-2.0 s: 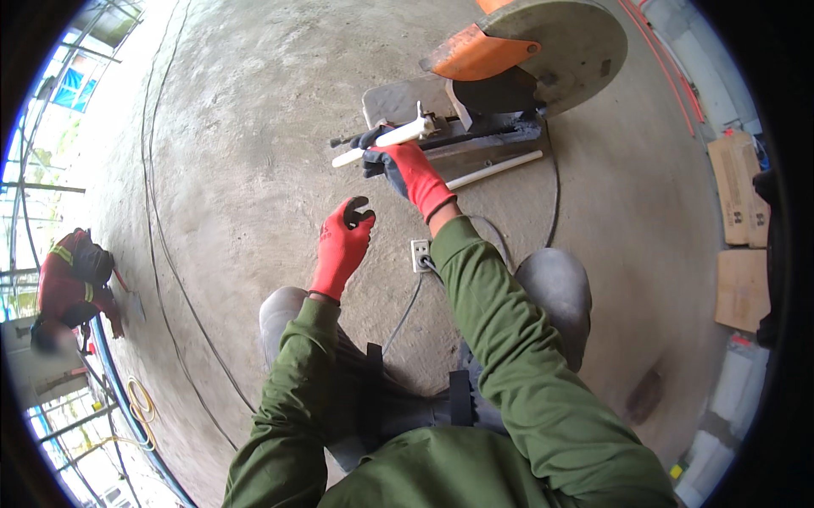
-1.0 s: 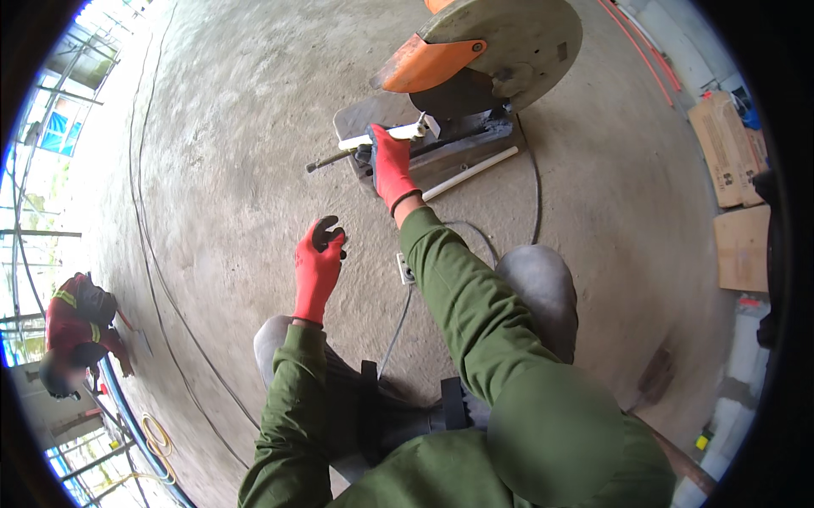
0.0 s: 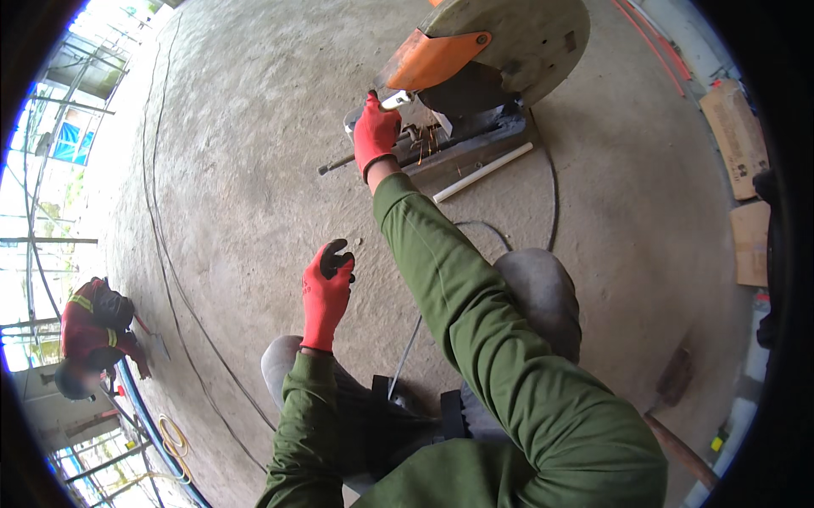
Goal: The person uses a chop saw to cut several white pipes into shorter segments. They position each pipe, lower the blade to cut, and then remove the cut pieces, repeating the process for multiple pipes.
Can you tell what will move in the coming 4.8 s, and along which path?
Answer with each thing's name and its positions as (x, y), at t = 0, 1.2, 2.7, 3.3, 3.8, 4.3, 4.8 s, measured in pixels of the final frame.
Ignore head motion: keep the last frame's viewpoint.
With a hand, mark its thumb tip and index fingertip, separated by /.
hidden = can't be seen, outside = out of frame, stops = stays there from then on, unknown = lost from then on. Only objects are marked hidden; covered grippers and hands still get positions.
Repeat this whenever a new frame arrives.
white pipe with a metal tip: (380, 110) (384, 110) (370, 118) (364, 105) (361, 104) (365, 101) (378, 95)
right hand: (364, 95)/(371, 113) (371, 96)/(376, 106) (364, 104)/(363, 108) (372, 96)/(367, 94) (368, 94)/(357, 95) (367, 88)/(367, 91) (383, 82)/(380, 86)

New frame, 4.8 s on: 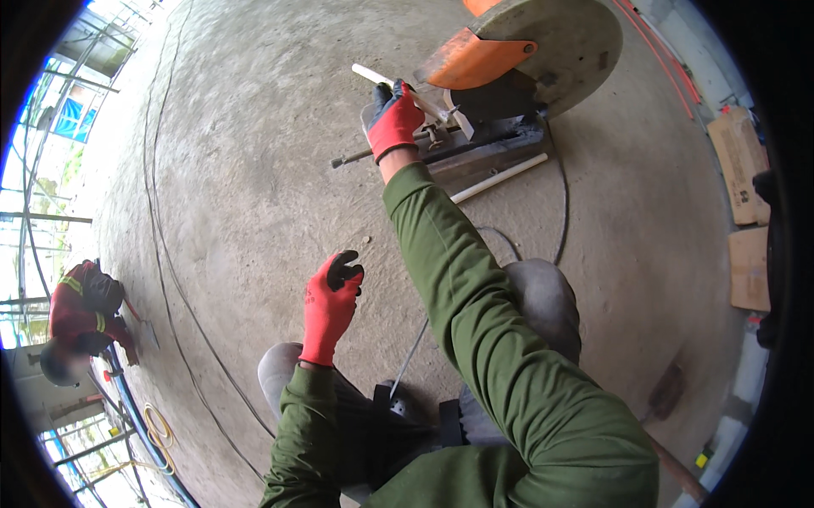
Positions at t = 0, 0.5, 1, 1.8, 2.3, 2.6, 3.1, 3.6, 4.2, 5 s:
white pipe with a metal tip: (399, 91) (420, 76) (401, 81) (408, 91) (383, 85) (382, 87) (384, 84) (380, 95) (388, 99) (381, 101)
right hand: (407, 78)/(402, 83) (411, 69)/(412, 72) (408, 70)/(404, 73) (408, 78)/(413, 86) (402, 79)/(394, 79) (399, 83)/(392, 78) (399, 80)/(392, 76) (390, 87)/(384, 85) (391, 87)/(393, 89) (391, 92)/(392, 88)

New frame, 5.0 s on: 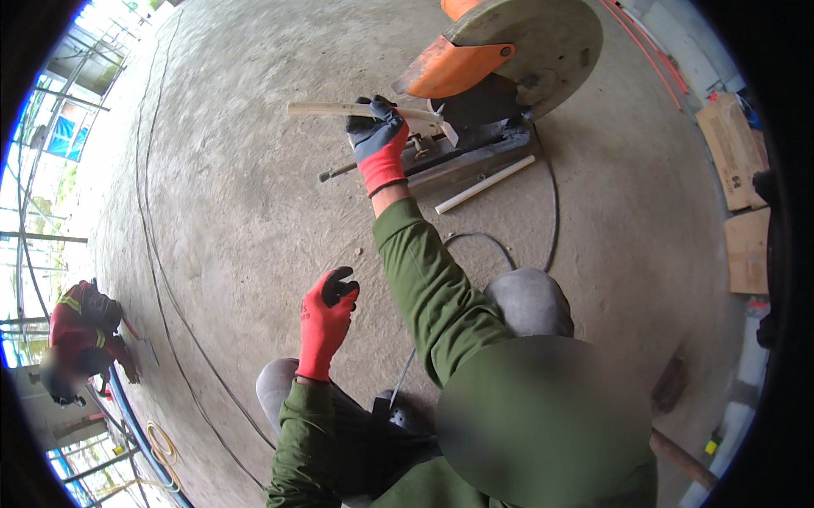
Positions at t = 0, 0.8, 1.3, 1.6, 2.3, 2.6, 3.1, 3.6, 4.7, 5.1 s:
white pipe with a metal tip: (366, 112) (373, 201) (385, 185) (408, 179) (440, 171) (448, 166) (446, 177) (467, 182) (442, 165) (437, 162)
left hand: (353, 289)/(347, 270) (355, 230)/(343, 202) (366, 229)/(355, 210) (388, 239)/(381, 226) (443, 171)/(449, 180) (446, 155)/(453, 170) (404, 210)/(415, 219) (438, 147)/(454, 160) (421, 132)/(438, 131) (415, 130)/(432, 139)
right hand: (376, 102)/(377, 98) (350, 212)/(355, 199) (374, 196)/(373, 180) (402, 190)/(406, 182) (451, 175)/(446, 187) (452, 183)/(459, 168) (439, 164)/(443, 153) (456, 173)/(453, 169) (440, 155)/(426, 162) (434, 157)/(422, 169)

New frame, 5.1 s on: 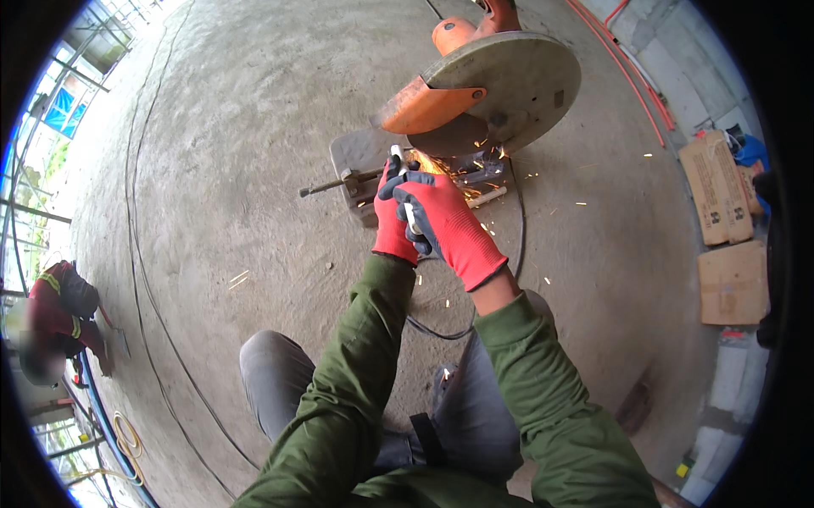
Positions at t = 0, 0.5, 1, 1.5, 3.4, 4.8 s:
white pipe with a metal tip: (404, 190) (406, 191) (409, 188) (413, 183) (411, 200) (351, 123)
left hand: (389, 158)/(404, 168) (390, 159)/(406, 168) (399, 159)/(412, 161) (398, 159)/(414, 160) (401, 195)/(396, 178) (359, 118)/(360, 125)
right hand: (400, 187)/(389, 197) (397, 186)/(388, 200) (402, 185)/(395, 199) (403, 181)/(392, 186) (404, 194)/(400, 211) (352, 232)/(349, 225)

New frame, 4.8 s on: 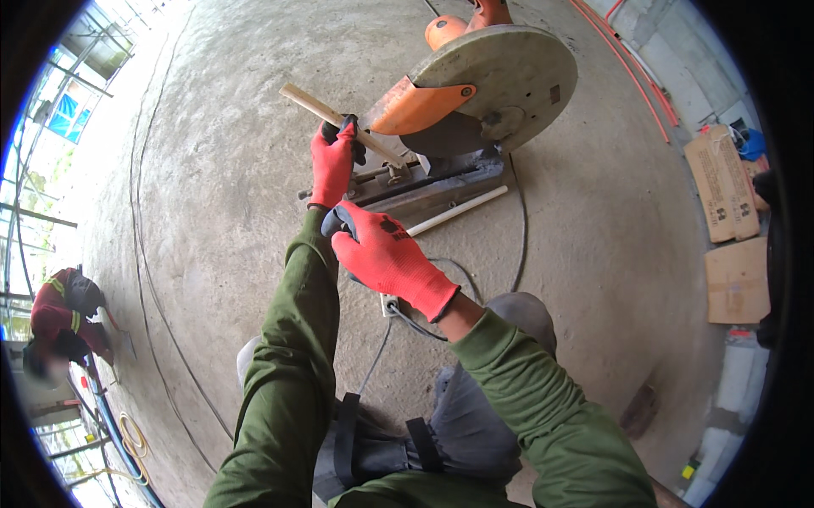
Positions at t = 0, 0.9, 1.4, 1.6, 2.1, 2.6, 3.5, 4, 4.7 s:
white pipe with a metal tip: (345, 126) (345, 124) (348, 112) (349, 108) (357, 94) (358, 98) (357, 116) (349, 118) (348, 116)
left hand: (352, 120)/(354, 128) (349, 117)/(351, 125) (352, 103)/(353, 116) (353, 97)/(357, 109) (362, 84)/(366, 97) (358, 83)/(364, 96) (362, 112)/(368, 112) (352, 114)/(359, 115) (349, 106)/(356, 115)
right hand: (342, 235)/(340, 229) (347, 234)/(344, 229) (351, 232)/(346, 228) (354, 231)/(349, 226) (356, 232)/(352, 227) stops

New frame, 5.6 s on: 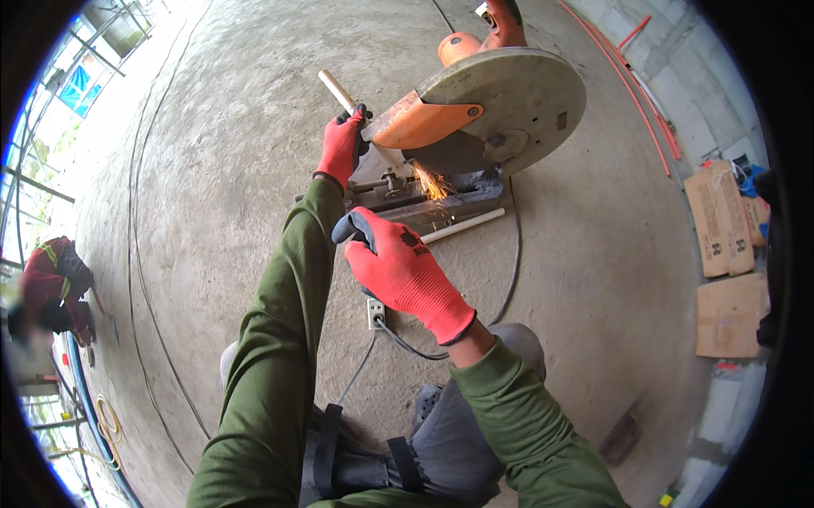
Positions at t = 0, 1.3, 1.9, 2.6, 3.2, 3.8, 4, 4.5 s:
white pipe with a metal tip: (359, 118) (367, 123) (367, 129) (373, 157) (351, 148) (354, 162) (355, 163) (354, 153)
left hand: (359, 105)/(368, 115) (365, 108)/(377, 120) (362, 110)/(372, 127) (366, 142)/(376, 151) (356, 146)/(360, 144) (374, 164)/(369, 155) (375, 162)/(370, 155) (372, 154)/(369, 149)

